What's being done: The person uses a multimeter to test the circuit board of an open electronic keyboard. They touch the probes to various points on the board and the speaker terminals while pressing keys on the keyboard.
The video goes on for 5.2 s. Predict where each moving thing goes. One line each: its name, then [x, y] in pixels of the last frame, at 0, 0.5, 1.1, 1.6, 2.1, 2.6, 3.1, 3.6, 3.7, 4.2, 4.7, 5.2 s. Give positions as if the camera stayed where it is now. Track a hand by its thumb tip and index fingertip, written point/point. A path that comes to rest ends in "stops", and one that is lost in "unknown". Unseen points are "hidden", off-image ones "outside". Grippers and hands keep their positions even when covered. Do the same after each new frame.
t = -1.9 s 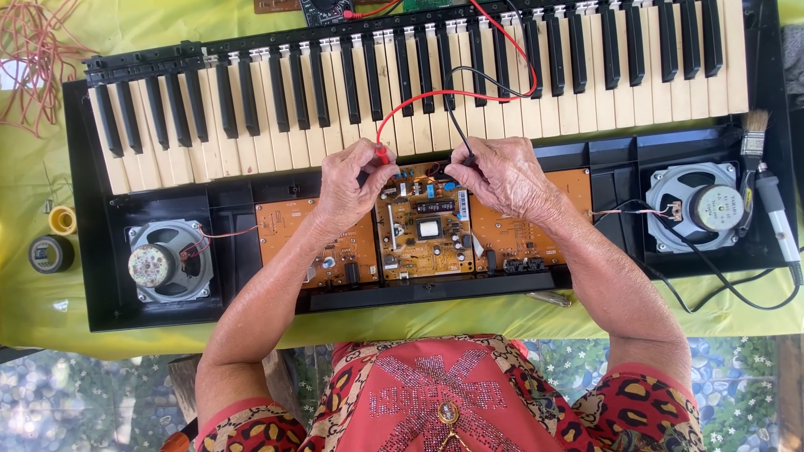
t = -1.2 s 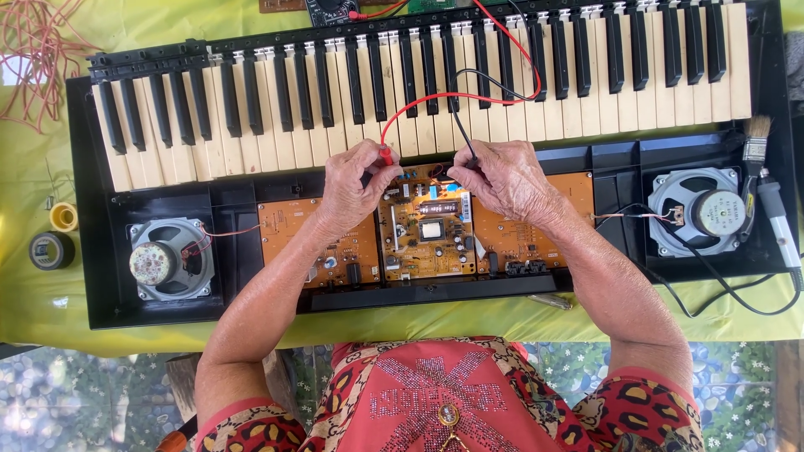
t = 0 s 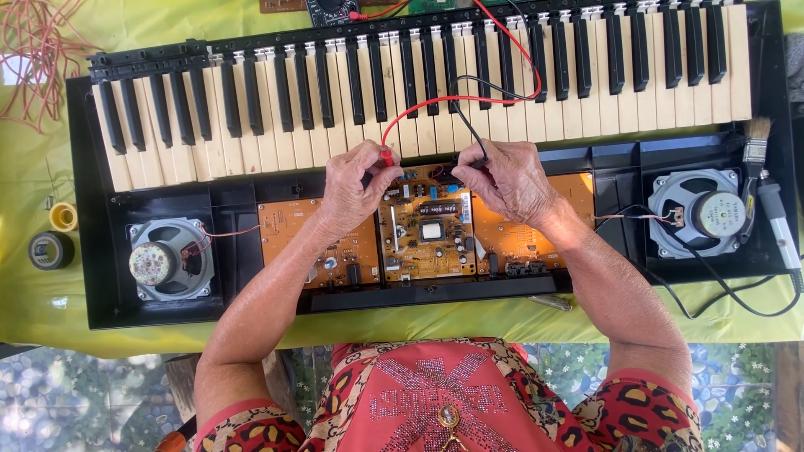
left hand: [404, 165]/[394, 164] [403, 166]/[394, 164] [402, 164]/[394, 164] [404, 166]/[396, 165] [405, 167]/[397, 166] [405, 168]/[401, 165] [410, 171]/[408, 162] stops
right hand: [458, 164]/[459, 169] [455, 167]/[456, 170] [455, 167]/[457, 170] [454, 167]/[457, 171] [454, 168]/[455, 171] [451, 167]/[447, 167] stops

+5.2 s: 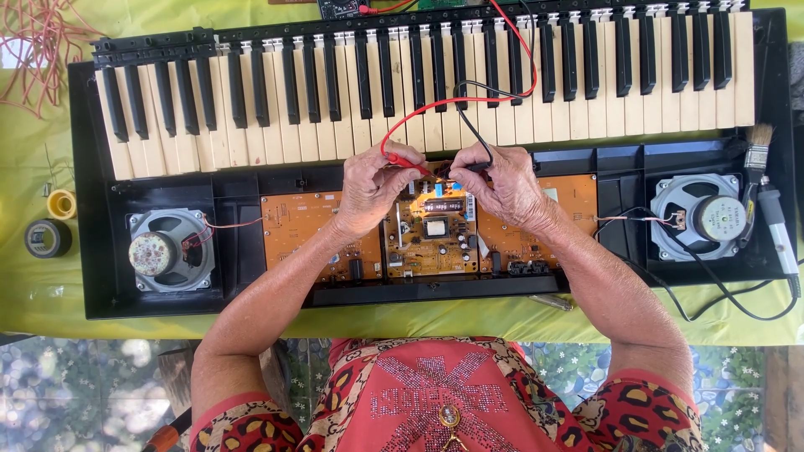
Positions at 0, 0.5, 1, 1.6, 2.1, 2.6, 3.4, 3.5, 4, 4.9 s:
left hand: [423, 170]/[420, 160] [420, 167]/[417, 158] [422, 166]/[420, 158] [422, 167]/[421, 158] [424, 167]/[421, 158] [423, 167]/[421, 159] [410, 159]/[409, 154] stops
right hand: [452, 165]/[450, 163] [458, 164]/[456, 164] [452, 162]/[451, 160] [452, 165]/[451, 163] [454, 165]/[452, 165] [455, 162]/[453, 163] [460, 162]/[459, 165] [460, 163]/[459, 165] [457, 164]/[460, 166] [468, 152]/[474, 160]

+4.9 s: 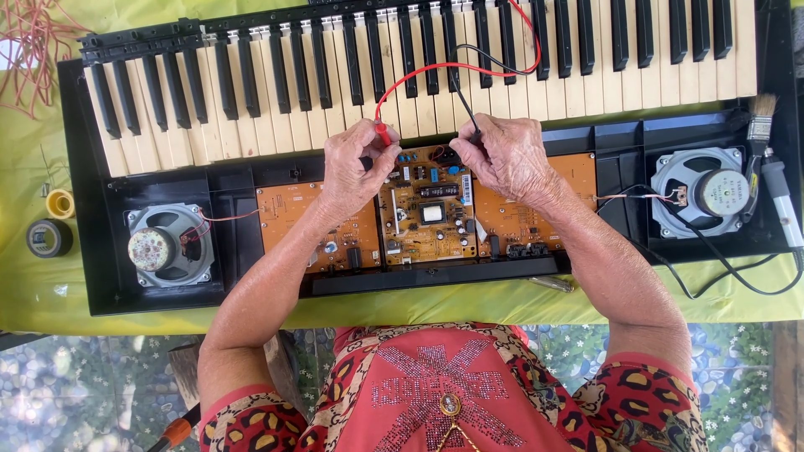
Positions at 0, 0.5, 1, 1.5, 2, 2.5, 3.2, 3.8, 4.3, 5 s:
black multimeter probe: [472, 139] [469, 143] [463, 146] [464, 145] [465, 146] [467, 142] [473, 146] [463, 150] [474, 150] [438, 170]
left hand: [398, 143]/[397, 139] [398, 144]/[396, 141] [395, 142]/[391, 141] [395, 144]/[394, 141] [397, 145]/[396, 141] [385, 149]/[383, 145] [386, 149]/[375, 143] [382, 149]/[372, 147] [386, 150]/[373, 146] [397, 156]/[396, 147]
right hand: [461, 135]/[467, 143] [455, 141]/[463, 147] [447, 147]/[459, 154] [449, 146]/[460, 154] [449, 145]/[459, 152] [448, 145]/[455, 148] [449, 142]/[460, 146] [436, 154]/[442, 151] [446, 152]/[450, 152] [416, 173]/[416, 166]

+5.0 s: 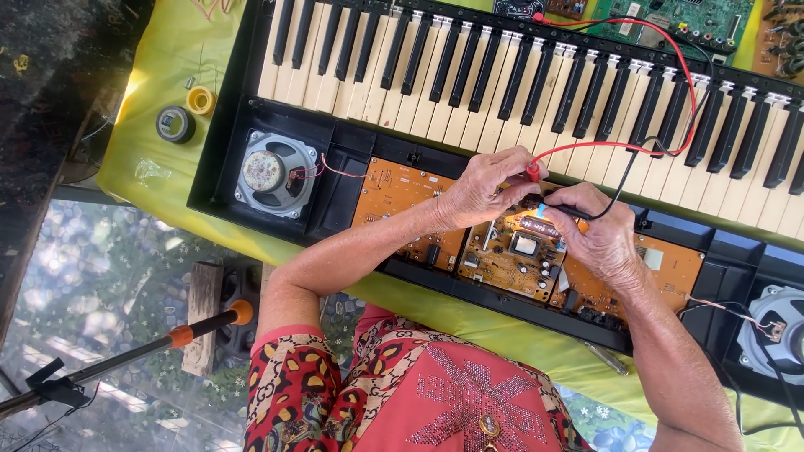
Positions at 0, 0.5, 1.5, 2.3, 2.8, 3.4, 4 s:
red multimeter probe: [531, 171] [533, 180] [533, 181] [534, 180] [535, 181] [538, 184] [543, 187]
black multimeter probe: [569, 211] [575, 212] [584, 211] [581, 209] [586, 211] [602, 208] [586, 209]
left hand: [539, 183]/[544, 176] [543, 189]/[548, 187] [545, 190]/[548, 187] [546, 191]/[548, 188] [547, 190]/[548, 186] [551, 193]/[557, 187] [553, 197]/[557, 187]
right hand: [545, 205]/[548, 199] [548, 205]/[550, 199] [557, 201]/[560, 197] [558, 200]/[561, 196] [564, 202]/[565, 199] [582, 197]/[585, 199] [564, 202]/[572, 198]

